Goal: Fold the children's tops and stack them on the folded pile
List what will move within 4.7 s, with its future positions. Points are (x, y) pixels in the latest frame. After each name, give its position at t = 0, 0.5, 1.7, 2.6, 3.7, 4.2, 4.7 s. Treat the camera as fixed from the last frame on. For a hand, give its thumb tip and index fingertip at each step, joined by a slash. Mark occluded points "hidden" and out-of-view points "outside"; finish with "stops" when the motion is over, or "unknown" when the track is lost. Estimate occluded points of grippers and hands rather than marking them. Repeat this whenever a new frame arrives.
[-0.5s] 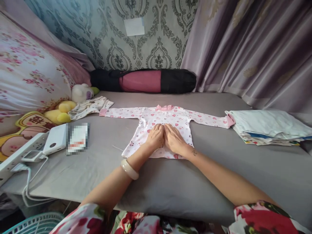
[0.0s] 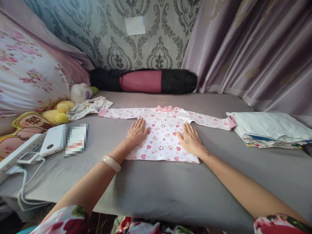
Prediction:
left hand: (149, 128)/(145, 121) (163, 121)/(162, 117) (158, 107)/(158, 107) (156, 107)/(153, 107) (171, 121)/(173, 117) (179, 120)/(182, 116) (190, 118)/(189, 115)
right hand: (178, 133)/(184, 125) (168, 122)/(172, 116) (174, 109)/(171, 105) (173, 108)/(174, 106) (178, 119)/(181, 114) (185, 117)/(183, 113) (207, 116)/(203, 114)

